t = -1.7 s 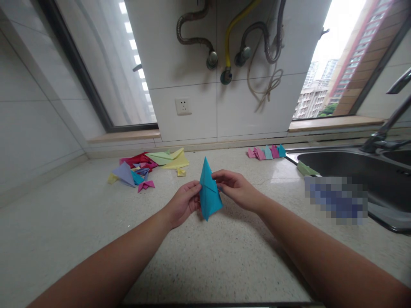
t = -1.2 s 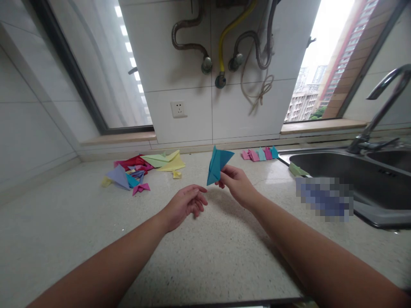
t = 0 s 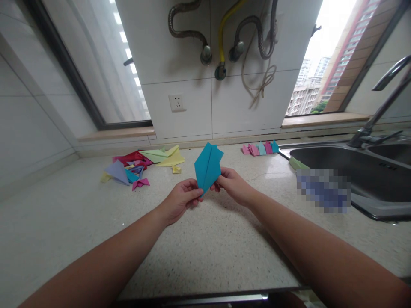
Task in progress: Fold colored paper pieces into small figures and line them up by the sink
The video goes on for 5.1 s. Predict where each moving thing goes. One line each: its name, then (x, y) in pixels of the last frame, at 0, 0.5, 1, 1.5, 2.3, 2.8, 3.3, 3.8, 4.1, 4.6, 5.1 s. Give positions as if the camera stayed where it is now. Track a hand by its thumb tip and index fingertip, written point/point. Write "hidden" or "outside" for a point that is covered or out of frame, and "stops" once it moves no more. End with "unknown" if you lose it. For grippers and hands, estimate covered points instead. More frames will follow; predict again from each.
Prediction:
turquoise paper airplane: (208, 166) (213, 165) (219, 162) (207, 167) (204, 173) (205, 170) (205, 172) (207, 179) (204, 182) (201, 182) (200, 175)
left hand: (204, 191)/(203, 188) (202, 188)/(201, 184) (206, 192)/(205, 186) (204, 188)/(205, 194) (199, 188)/(206, 181) (201, 188)/(207, 184) (200, 184)/(199, 176) (198, 181)/(199, 183) (194, 178)/(196, 181) (195, 179)/(197, 181) (198, 185)/(203, 191)
right hand: (211, 178)/(210, 183) (209, 176)/(208, 179) (211, 171)/(214, 178) (211, 171)/(210, 175) (210, 180)/(207, 177) (212, 174)/(209, 171) (212, 172)/(210, 172) (214, 168)/(215, 178) (217, 171)/(214, 176) (212, 187)/(200, 182) (215, 176)/(210, 175)

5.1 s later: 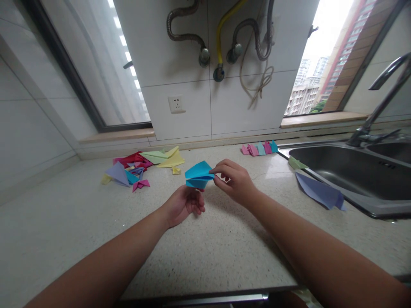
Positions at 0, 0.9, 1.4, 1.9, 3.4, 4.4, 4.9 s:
turquoise paper airplane: (200, 175) (221, 152) (206, 171) (199, 183) (198, 176) stops
left hand: (197, 185)/(203, 191) (204, 190)/(206, 195) (200, 187)/(199, 183) (197, 186)/(199, 184) (202, 190)/(205, 194) (196, 182)/(197, 191) (199, 186)/(199, 194)
right hand: (214, 177)/(209, 175) (228, 160)/(229, 160) (217, 172)/(216, 172) (207, 185)/(210, 185) (204, 184)/(205, 181) (209, 179)/(214, 184) (207, 182)/(213, 186)

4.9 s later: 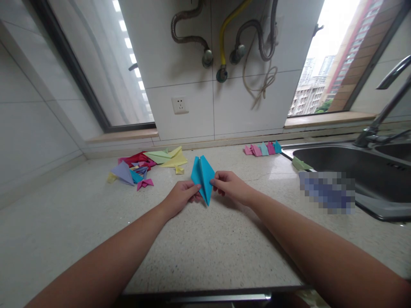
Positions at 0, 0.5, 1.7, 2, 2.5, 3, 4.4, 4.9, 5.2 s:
turquoise paper airplane: (203, 178) (198, 174) (205, 186) (204, 185) (209, 179) (208, 184) (333, 181) (327, 185) (327, 185)
left hand: (202, 185)/(203, 194) (201, 183)/(200, 189) (203, 186)/(207, 186) (199, 183)/(201, 189) (194, 178)/(193, 172) (193, 177)/(193, 182) (202, 191)/(204, 193) stops
right hand: (210, 181)/(216, 186) (208, 184)/(213, 182) (217, 178)/(210, 173) (218, 175)/(214, 175) (219, 172)/(217, 172) (216, 178)/(214, 179) (349, 174)/(339, 173) (339, 180)/(331, 175) (333, 183)/(327, 175)

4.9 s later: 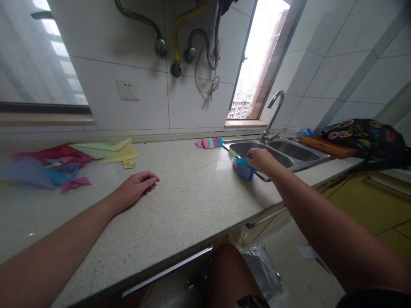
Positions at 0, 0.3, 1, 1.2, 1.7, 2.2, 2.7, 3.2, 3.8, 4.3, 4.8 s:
small yellow origami bow: (129, 164) (129, 164) (129, 164) (129, 164) (129, 164) (129, 164) (129, 164) (129, 164) (131, 162) (140, 161) (152, 160)
left hand: (158, 179)/(159, 182) (158, 179)/(159, 183) (158, 179)/(159, 183) (158, 180)/(159, 183) (158, 180)/(159, 183) (158, 180)/(159, 184) (158, 179)/(159, 183) (157, 181)/(159, 185) (137, 174)/(138, 165) (142, 176)/(148, 164) (151, 176)/(160, 165)
right hand: (249, 160)/(247, 157) (247, 162)/(245, 158) (244, 163)/(242, 159) (245, 165)/(242, 160) (245, 169)/(241, 162) (246, 162)/(245, 159) (172, 169)/(167, 167) (161, 176)/(158, 176) (161, 178)/(157, 178) (162, 174)/(156, 173) (160, 165)/(156, 164)

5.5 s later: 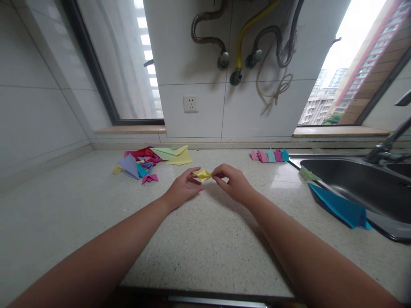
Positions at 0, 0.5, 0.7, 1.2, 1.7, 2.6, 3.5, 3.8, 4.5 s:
small yellow origami bow: (202, 175) (202, 177) (202, 177) (205, 181) stops
left hand: (204, 188)/(200, 168) (203, 185)/(201, 172) (204, 185)/(201, 173) (207, 186)/(204, 181) (206, 183)/(205, 181) (203, 179)/(203, 181) (209, 182)/(206, 185) (208, 181)/(206, 183) (207, 183)/(206, 179)
right hand: (216, 178)/(212, 177) (213, 181)/(211, 177) (211, 184)/(210, 176) (209, 185)/(207, 183) (209, 183)/(207, 182) stops

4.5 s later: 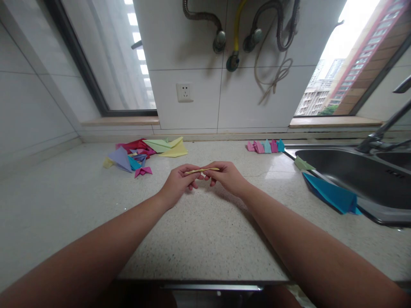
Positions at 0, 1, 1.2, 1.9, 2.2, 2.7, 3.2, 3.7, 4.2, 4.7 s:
small yellow origami bow: (202, 170) (202, 167) (204, 166) (200, 163) (195, 167) (199, 171) stops
left hand: (202, 174)/(201, 170) (197, 169)/(200, 166) (196, 166)/(201, 165) (192, 162)/(196, 157) (196, 166)/(198, 166) (202, 173)/(200, 173) (204, 174)/(202, 174) (200, 170)/(200, 169) (202, 173)/(201, 173) (202, 173)/(201, 174)
right hand: (204, 173)/(200, 171) (206, 171)/(202, 164) (209, 167)/(204, 163) (211, 165)/(201, 159) (202, 180)/(195, 164) (202, 171)/(202, 171) (205, 172)/(207, 174) (204, 169)/(204, 170) (203, 171)/(206, 170) (204, 173)/(207, 173)

